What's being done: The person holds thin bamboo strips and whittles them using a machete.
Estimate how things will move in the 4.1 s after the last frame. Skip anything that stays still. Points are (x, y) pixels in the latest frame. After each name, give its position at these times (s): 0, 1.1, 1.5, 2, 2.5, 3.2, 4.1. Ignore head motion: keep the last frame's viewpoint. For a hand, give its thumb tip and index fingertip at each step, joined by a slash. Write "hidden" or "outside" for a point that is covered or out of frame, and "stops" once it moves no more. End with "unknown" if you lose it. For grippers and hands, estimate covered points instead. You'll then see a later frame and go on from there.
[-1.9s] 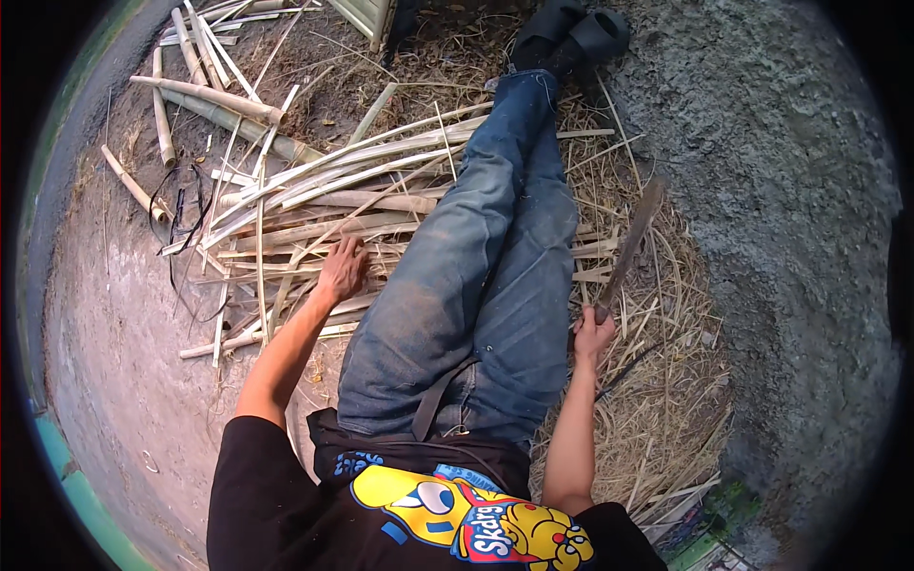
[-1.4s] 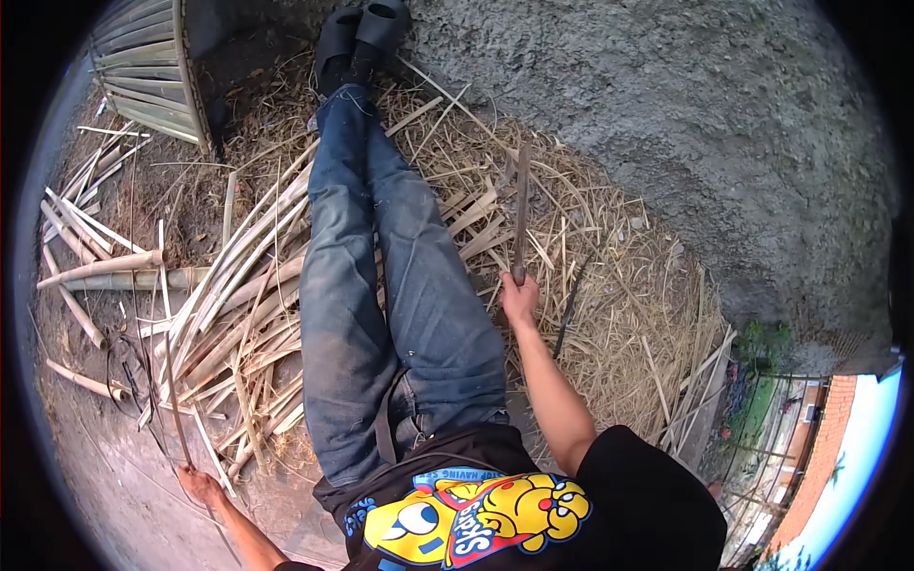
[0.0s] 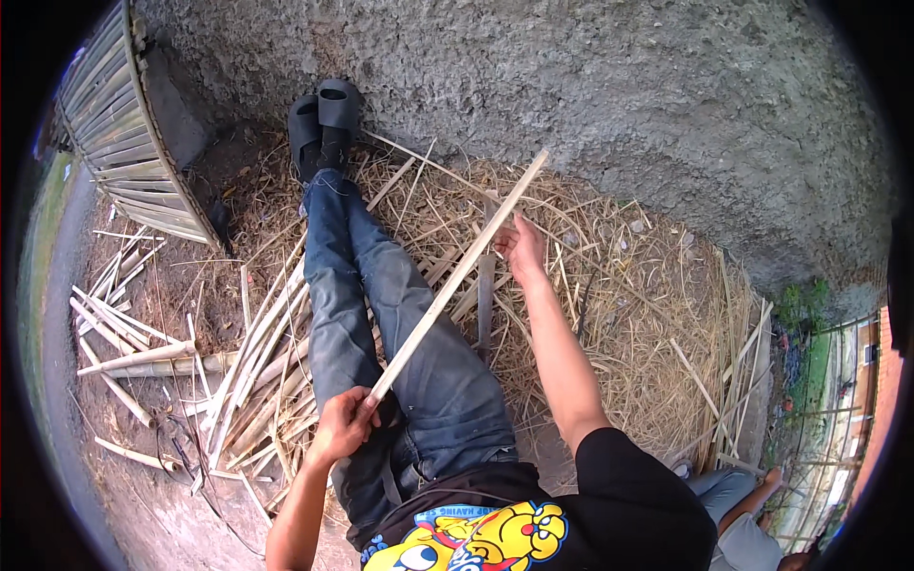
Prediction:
machete with wooden handle: (486, 290) (486, 290) (486, 290) (486, 290) (486, 290) (486, 290) (489, 324)
wide flat bamboo strip: (457, 277) (455, 266) (391, 276) (395, 282) (391, 281) (358, 286) (360, 286)
long thin bamboo strip: (450, 174) (410, 170) (345, 257) (344, 251) (344, 251) (333, 219) (333, 219)
left hand: (377, 400)/(379, 401) (373, 403)/(378, 408) (353, 400)/(359, 405) (354, 403)/(360, 408) (353, 403)/(356, 407) (318, 415)/(322, 423) (329, 383)/(336, 395)
right hand: (516, 211)/(513, 217) (579, 282)/(572, 278) (497, 299)/(486, 296) (493, 293)/(482, 291) (494, 293)/(483, 292) (489, 294)/(499, 287) (534, 369)/(531, 365)

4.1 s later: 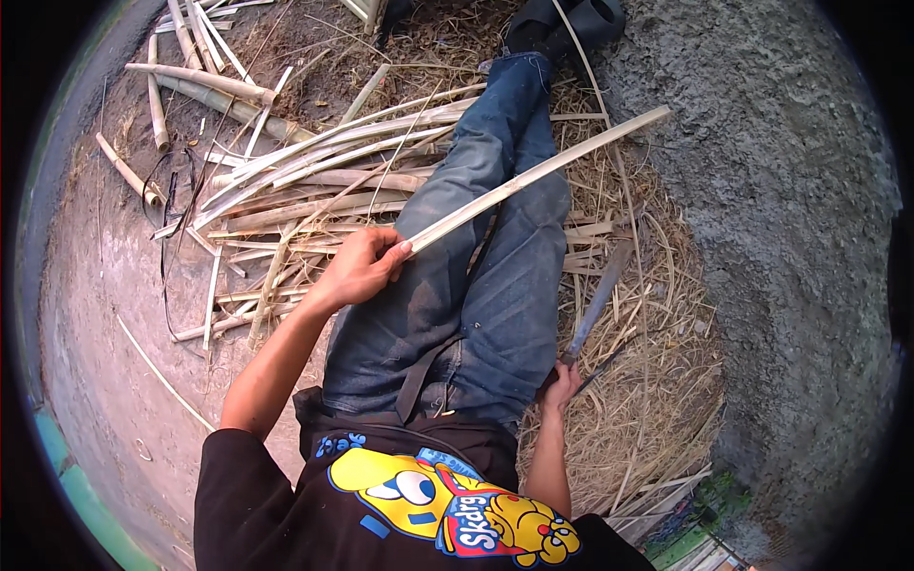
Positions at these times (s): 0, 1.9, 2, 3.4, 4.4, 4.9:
machete with wooden handle: (596, 307) (483, 78) (452, 103) (437, 151) (378, 115) (353, 122)
wide flat bamboo strip: (521, 180) (498, 169) (504, 164) (347, 198) (344, 207) (344, 207)
narrow bamboo strip: hidden hidden hidden (142, 174) (195, 149) (176, 199)
left hand: (410, 241)/(403, 256) (407, 272)/(410, 296) (407, 270)/(409, 293) (297, 295)/(300, 304) (193, 227)/(178, 225) (183, 313)/(191, 323)
right hand: (558, 358)/(558, 352) (526, 203)/(554, 210) (505, 222)/(536, 223) (427, 562)/(392, 384) (499, 293)/(526, 280) (474, 284)/(502, 273)

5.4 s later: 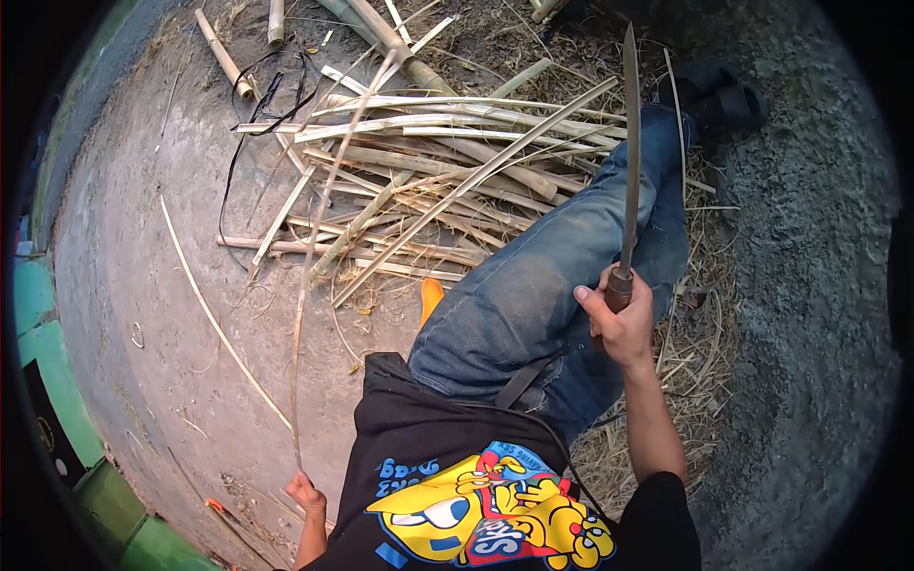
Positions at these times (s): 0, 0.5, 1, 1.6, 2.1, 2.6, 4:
machete with wooden handle: (631, 171) (728, 239) (753, 253) (740, 278) (730, 260) (715, 239) (688, 255)
narrow bamboo strip: (311, 246) (718, 363) (666, 331) (575, 331) (557, 322) (552, 324) (860, 332)
slender brownish bamboo sliver: hidden hidden hidden (285, 160) (285, 160) (292, 138) (456, 126)
left hand: (301, 465)/(307, 484) (311, 337)/(283, 345) (329, 326)/(299, 332) (384, 306)/(365, 307) (315, 240)/(305, 232) (278, 184)/(258, 177) (469, 276)/(447, 299)
right hand: (579, 288)/(604, 290) (633, 277)/(647, 279) (658, 291)/(673, 297) (658, 312)/(669, 318) (648, 309)/(659, 314) (638, 306)/(650, 309) (626, 326)/(624, 335)

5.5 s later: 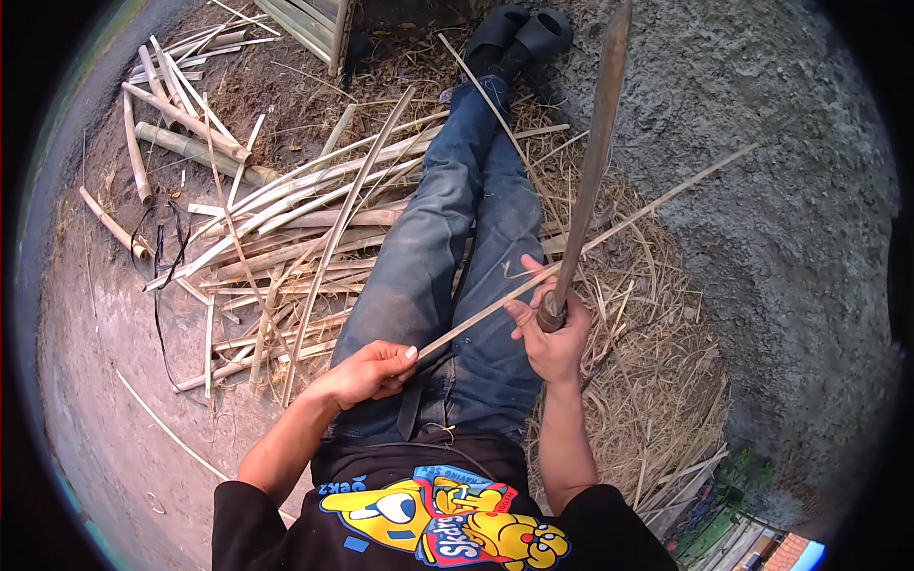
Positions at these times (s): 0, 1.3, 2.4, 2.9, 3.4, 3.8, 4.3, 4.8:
machete with wooden handle: (588, 178) (574, 194) (370, 243) (343, 245) (331, 237) (319, 228) (352, 143) (375, 124)
narrow bamboo strip: (578, 251) (346, 285) (476, 235) (429, 227) (417, 233) (395, 213) (393, 229) (407, 241)
left hand: (409, 341)/(392, 375) (388, 303)/(398, 305) (413, 310)/(420, 327) (395, 284)/(408, 300) (387, 295)/(412, 297) (381, 249)/(388, 272) (385, 253)/(403, 257) (381, 301)/(398, 302)
right hand: (512, 298)/(530, 281) (516, 300)/(534, 297) (438, 307)/(471, 304) (422, 302)/(462, 293) (427, 301)/(474, 272) (411, 278)/(457, 251) (436, 221)/(487, 213) (471, 172)/(508, 173)

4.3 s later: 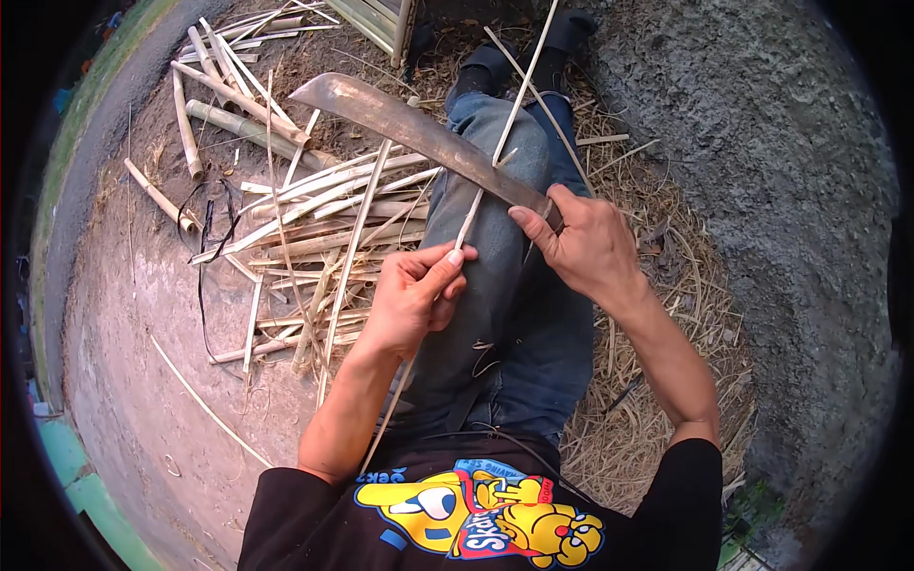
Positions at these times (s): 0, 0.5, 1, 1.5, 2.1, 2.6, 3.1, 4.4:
machete with wooden handle: (428, 140) (452, 123) (660, 40) (436, 202) (423, 201) (521, 77) (686, 77) (419, 210)
narrow bamboo strip: (466, 228) (477, 241) (477, 240) (511, 214) (490, 230) (492, 238) (468, 263) (491, 257)
left hand: (457, 251)/(472, 257) (447, 298)/(463, 300) (406, 342)/(420, 348) (459, 290)/(470, 295) (467, 277)/(481, 278) (452, 302)/(466, 304) (400, 363)/(412, 366) (456, 307)/(475, 317)
right hand: (509, 225)/(556, 221) (546, 180)/(578, 183) (664, 88)/(672, 124) (530, 257)/(564, 254) (527, 242)/(569, 229) (577, 165)/(602, 180) (684, 122)/(668, 154) (523, 254)/(559, 245)

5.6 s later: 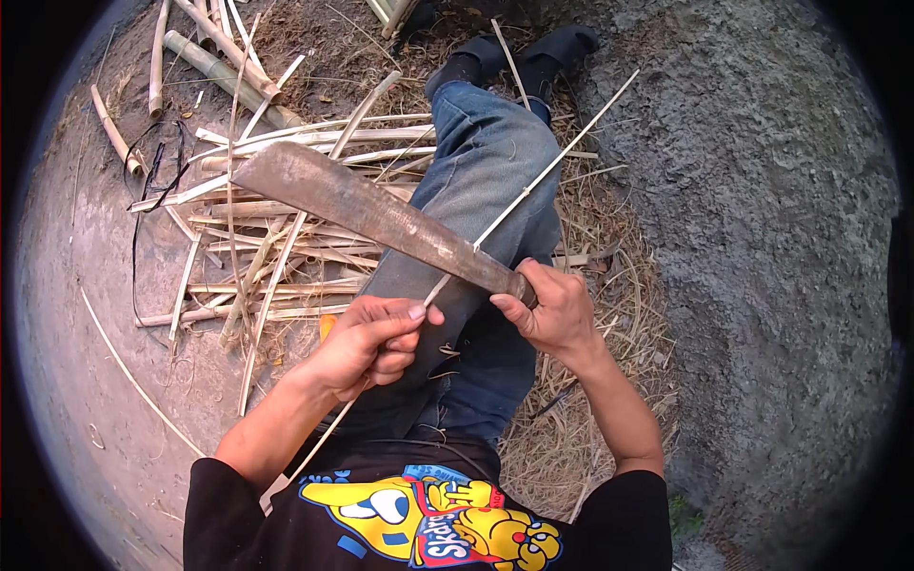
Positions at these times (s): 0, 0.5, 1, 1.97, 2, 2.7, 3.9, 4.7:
machete with wooden handle: (393, 226) (428, 138) (394, 228) (675, 172) (673, 173) (380, 249) (420, 154) (639, 135)
narrow bamboo strip: (454, 271) (460, 239) (461, 257) (482, 222) (484, 220) (482, 236) (469, 221) (488, 218)
left hand: (421, 302)/(438, 319) (444, 258)/(460, 273) (425, 295)/(444, 312) (382, 320)/(396, 320) (385, 317)/(398, 316) (418, 297)/(427, 305) (382, 312)/(393, 328) (384, 291)/(389, 279)
right hand: (485, 298)/(523, 281) (498, 247)/(535, 240) (506, 261)/(545, 244) (677, 201)/(642, 215) (674, 205)/(639, 219) (476, 305)/(506, 275) (517, 240)/(545, 225) (626, 215)/(593, 229)

